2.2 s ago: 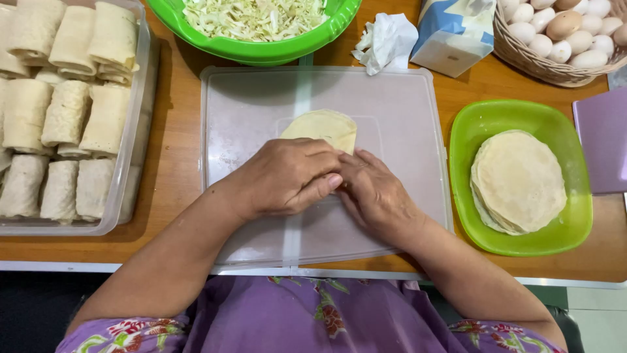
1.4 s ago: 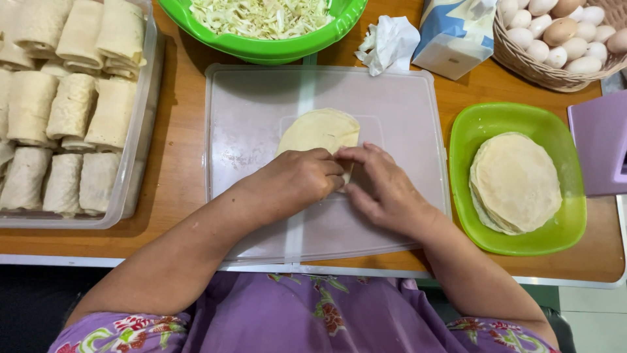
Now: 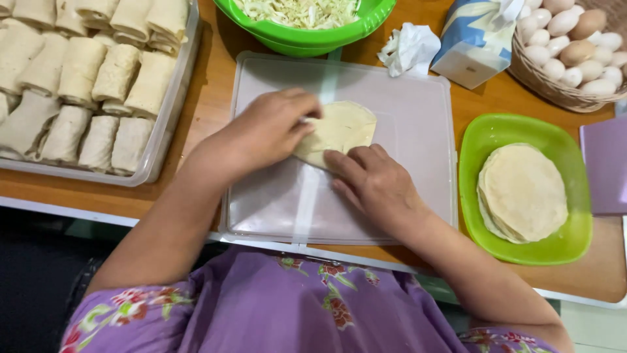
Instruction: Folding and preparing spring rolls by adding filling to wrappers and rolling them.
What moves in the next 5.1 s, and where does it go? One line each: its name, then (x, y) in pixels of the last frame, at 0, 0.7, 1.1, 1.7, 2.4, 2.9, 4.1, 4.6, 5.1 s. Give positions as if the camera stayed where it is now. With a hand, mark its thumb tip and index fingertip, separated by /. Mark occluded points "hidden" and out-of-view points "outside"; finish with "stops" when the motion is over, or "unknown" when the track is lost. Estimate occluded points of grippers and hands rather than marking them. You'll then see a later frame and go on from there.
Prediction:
filled spring roll wrapper: (336, 133) (342, 132) (354, 138) (351, 137) (358, 143) (357, 143) (354, 147) (358, 147) (364, 144)
left hand: (313, 127)/(314, 117) (305, 150)/(300, 143) (325, 165)/(331, 158) (330, 173)/(343, 164) (324, 141)/(336, 128) (330, 123)/(338, 121) (343, 118)/(349, 113) (353, 125)/(355, 111) (345, 172)/(341, 165)
right hand: (336, 184)/(328, 156) (326, 178)/(321, 154) (353, 180)/(357, 146) (356, 174)/(357, 148) (355, 190)/(345, 170) (354, 192)/(341, 169) (355, 199)/(344, 176) (356, 200)/(344, 177) (355, 192)/(350, 179)

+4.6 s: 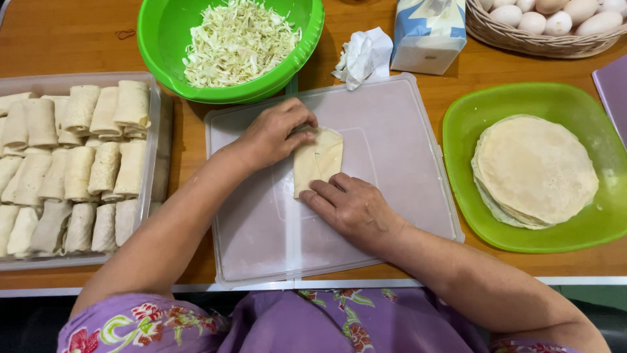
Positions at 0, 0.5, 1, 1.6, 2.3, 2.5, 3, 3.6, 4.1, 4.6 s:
filled spring roll wrapper: (318, 160) (318, 156) (319, 157) (318, 152) (315, 145) (311, 148) (319, 168) (323, 176) (312, 160) (314, 153)
left hand: (313, 140)/(312, 127) (309, 187)/(306, 181) (317, 196)/(308, 183) (318, 190)/(313, 185) (319, 211)/(321, 187) (321, 214)/(317, 192) (322, 214)/(322, 193) (309, 185)/(312, 171) (303, 209)/(305, 190) (308, 180)/(311, 168)
right hand: (326, 211)/(305, 192) (322, 204)/(309, 194) (338, 180)/(340, 170) (331, 186)/(329, 177) (325, 174)/(307, 158) (329, 166)/(317, 152) (309, 142)/(298, 134) (320, 138)/(312, 127) (328, 213)/(318, 179) (334, 171)/(326, 147)

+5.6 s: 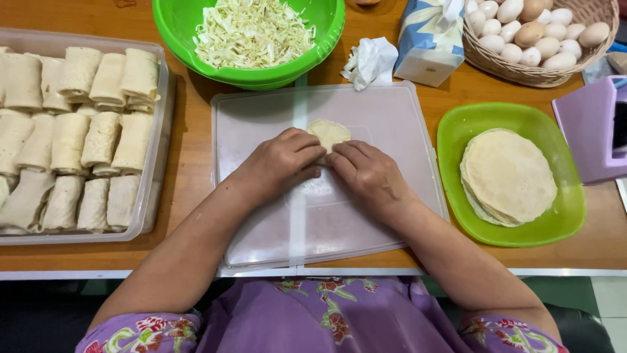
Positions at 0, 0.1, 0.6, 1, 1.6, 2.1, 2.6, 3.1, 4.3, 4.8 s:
filled spring roll wrapper: (328, 139) (329, 138) (328, 130) (327, 130) (331, 142) (329, 145) (329, 146) (332, 149) (321, 151) (322, 139)
left hand: (317, 173)/(322, 153) (318, 171)/(321, 151) (318, 119)/(317, 116) (320, 115)/(318, 111) (324, 132)/(320, 114) (315, 159)/(323, 136) (326, 158)/(331, 137) (322, 150)/(327, 132) (313, 135)/(329, 138) (303, 128)/(320, 124)
right hand: (338, 169)/(333, 156) (339, 167)/(334, 154) (340, 124)/(341, 120) (342, 136)/(342, 124) (348, 136)/(347, 121) (331, 165)/(331, 136) (344, 146)/(338, 136) (343, 148)/(337, 135) (336, 167)/(331, 145) (351, 154)/(352, 126)

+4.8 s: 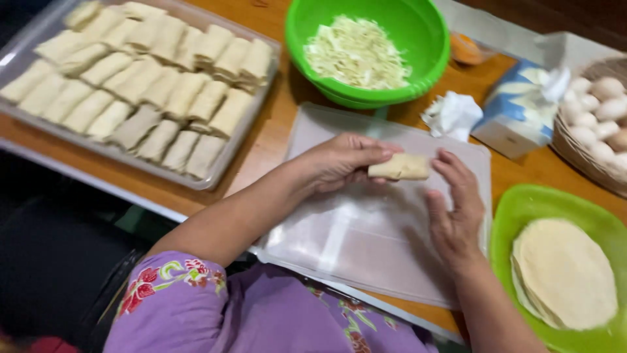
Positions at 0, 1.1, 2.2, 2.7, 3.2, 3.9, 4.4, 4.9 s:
filled spring roll wrapper: (400, 168) (144, 60) hidden hidden hidden hidden hidden hidden
round spring roll wrapper: (565, 273) (565, 273) (565, 273) (565, 273) (543, 263) (543, 268) (545, 265) (546, 271)
left hand: (387, 152)/(402, 153) (130, 50)/(138, 49) unknown
right hand: (426, 189)/(436, 163) (416, 190)/(419, 171) (469, 199)/(482, 177) (626, 234)/(624, 228) (596, 233)/(597, 231) (578, 229)/(583, 226) (583, 226)/(586, 221) (575, 233)/(579, 229)

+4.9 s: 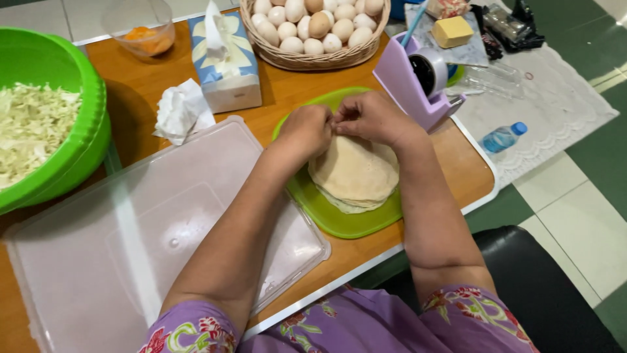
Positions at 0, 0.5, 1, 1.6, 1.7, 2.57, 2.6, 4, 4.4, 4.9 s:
round spring roll wrapper: (355, 167) (355, 162) (355, 166) (356, 168) (356, 168) (359, 167) (359, 167) (363, 161) (364, 161) (369, 159)
left hand: (328, 122)/(327, 121) (317, 137)/(326, 132) (320, 140)/(322, 134) (309, 143)/(320, 133) (308, 144)/(319, 134) (309, 142)/(319, 133) (309, 142)/(319, 133) (351, 139)/(341, 134) (365, 147)/(354, 149) (366, 150)/(363, 155)
right hand: (337, 129)/(339, 122) (352, 134)/(351, 129) (337, 138)/(337, 124) (337, 143)/(344, 135) (339, 141)/(345, 133) (342, 147)/(356, 138) (342, 147)/(356, 138) (366, 135)/(361, 123) (378, 131)/(374, 128) (381, 132)/(375, 130)

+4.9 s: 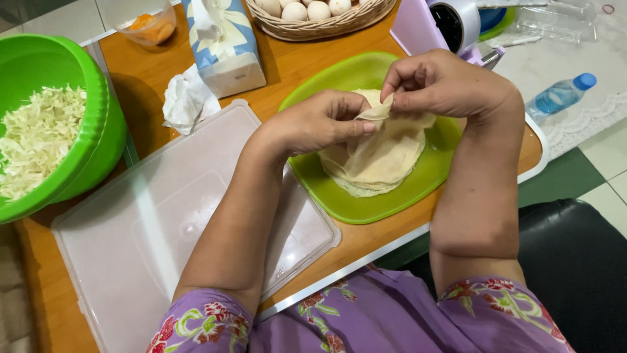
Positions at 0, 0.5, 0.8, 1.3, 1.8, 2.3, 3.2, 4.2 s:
round spring roll wrapper: (381, 137) (387, 144) (371, 167) (289, 176) (172, 199) (192, 231) (199, 210) (174, 249)
left hand: (374, 129)/(372, 134) (373, 146)/(368, 150) (354, 169)/(359, 167) (256, 171)/(265, 170) (127, 214)/(135, 210) (173, 316)/(152, 274) (155, 215)/(163, 205) (156, 242)/(164, 230)
right hand: (394, 106)/(387, 103) (403, 122)/(392, 109) (394, 146)/(381, 136) (304, 166)/(294, 154) (185, 188)/(182, 181) (250, 234)/(227, 212) (200, 176)/(192, 156) (176, 213)/(170, 191)

